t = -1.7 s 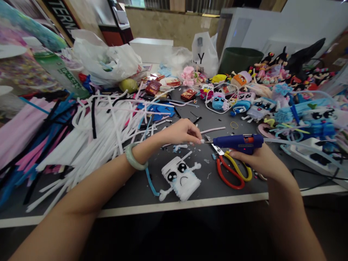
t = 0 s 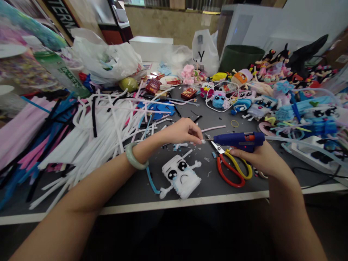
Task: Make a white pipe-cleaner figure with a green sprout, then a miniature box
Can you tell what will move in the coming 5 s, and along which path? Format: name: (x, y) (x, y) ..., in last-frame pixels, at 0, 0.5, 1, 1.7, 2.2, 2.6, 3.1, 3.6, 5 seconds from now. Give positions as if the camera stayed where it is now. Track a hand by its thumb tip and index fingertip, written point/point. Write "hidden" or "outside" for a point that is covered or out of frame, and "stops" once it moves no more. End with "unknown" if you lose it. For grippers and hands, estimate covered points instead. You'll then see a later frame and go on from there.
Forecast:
dark blue hot glue gun: (243, 140) (242, 140) (244, 141) (247, 130) (221, 114) stops
small white pipe-cleaner leg: (203, 141) (203, 141) (203, 139) (198, 122) (195, 113) (188, 118) (191, 121) (210, 139) (226, 139)
left hand: (202, 143)/(201, 144) (202, 144)/(201, 145) (203, 142)/(201, 143) (201, 125)/(200, 126) (202, 110)/(200, 114) (195, 113)/(193, 116) (198, 114)/(196, 116) (216, 136)/(214, 137) (213, 161)/(214, 150)
right hand: (228, 150)/(230, 148) (228, 150)/(230, 147) (229, 151)/(230, 147) (236, 141)/(243, 142) (215, 120)/(218, 119) (214, 122)/(218, 118) (225, 150)/(226, 144) (211, 142)/(208, 137) (223, 138)/(225, 142)

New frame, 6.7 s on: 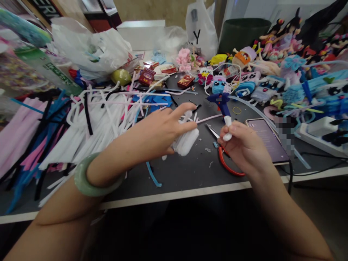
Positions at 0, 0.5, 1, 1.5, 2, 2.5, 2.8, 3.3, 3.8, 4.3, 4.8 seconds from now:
white pipe-cleaner figure with sad face: (184, 138) (189, 126) (191, 125) stops
small white pipe-cleaner leg: (228, 129) (209, 149) (206, 148) (206, 148) (206, 148) (206, 150) (206, 151) (204, 151) (205, 153) stops
left hand: (171, 144)/(194, 128) (179, 128)/(196, 115) (180, 125)/(201, 115) (182, 128)/(204, 117) (182, 130)/(205, 118) (185, 127)/(206, 122) (188, 126)/(204, 122) (189, 127)/(206, 124) (191, 128)/(206, 126) (191, 129)/(207, 127) (192, 131)/(210, 126)
right hand: (225, 127)/(227, 132) (206, 147)/(211, 156) (203, 145)/(208, 155) (204, 145)/(209, 153) (204, 145)/(209, 152) (202, 146)/(209, 155) (202, 147)/(208, 154) (202, 150)/(205, 153) stops

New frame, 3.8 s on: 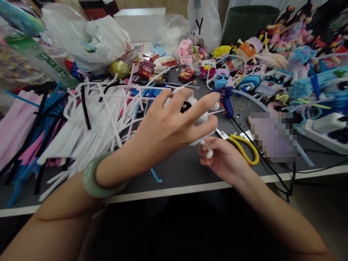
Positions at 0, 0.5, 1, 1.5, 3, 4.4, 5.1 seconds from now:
right hand: (205, 147)/(208, 150) (204, 148)/(208, 151) (204, 147)/(207, 150) (204, 147)/(208, 151) (200, 142)/(203, 147) stops

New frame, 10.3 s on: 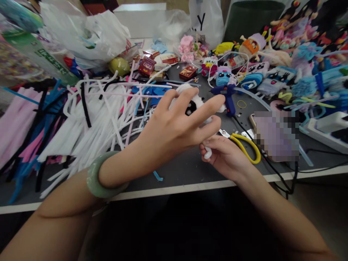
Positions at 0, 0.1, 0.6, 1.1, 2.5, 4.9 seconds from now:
white pipe-cleaner figure with sad face: (197, 116) (198, 116) (198, 116) (197, 115) (197, 115) (173, 151)
small white pipe-cleaner leg: (207, 151) (207, 151) (207, 150) (207, 150) (206, 151) (185, 164)
left hand: (200, 127)/(219, 121) (199, 127)/(218, 120) (199, 124)/(214, 120) (196, 125)/(216, 121) (197, 124)/(215, 121) (165, 148)/(177, 145)
right hand: (202, 142)/(203, 145) (202, 141)/(203, 145) (201, 143)/(203, 146) (201, 143)/(203, 146) (201, 142)/(203, 146) (209, 132)/(212, 137)

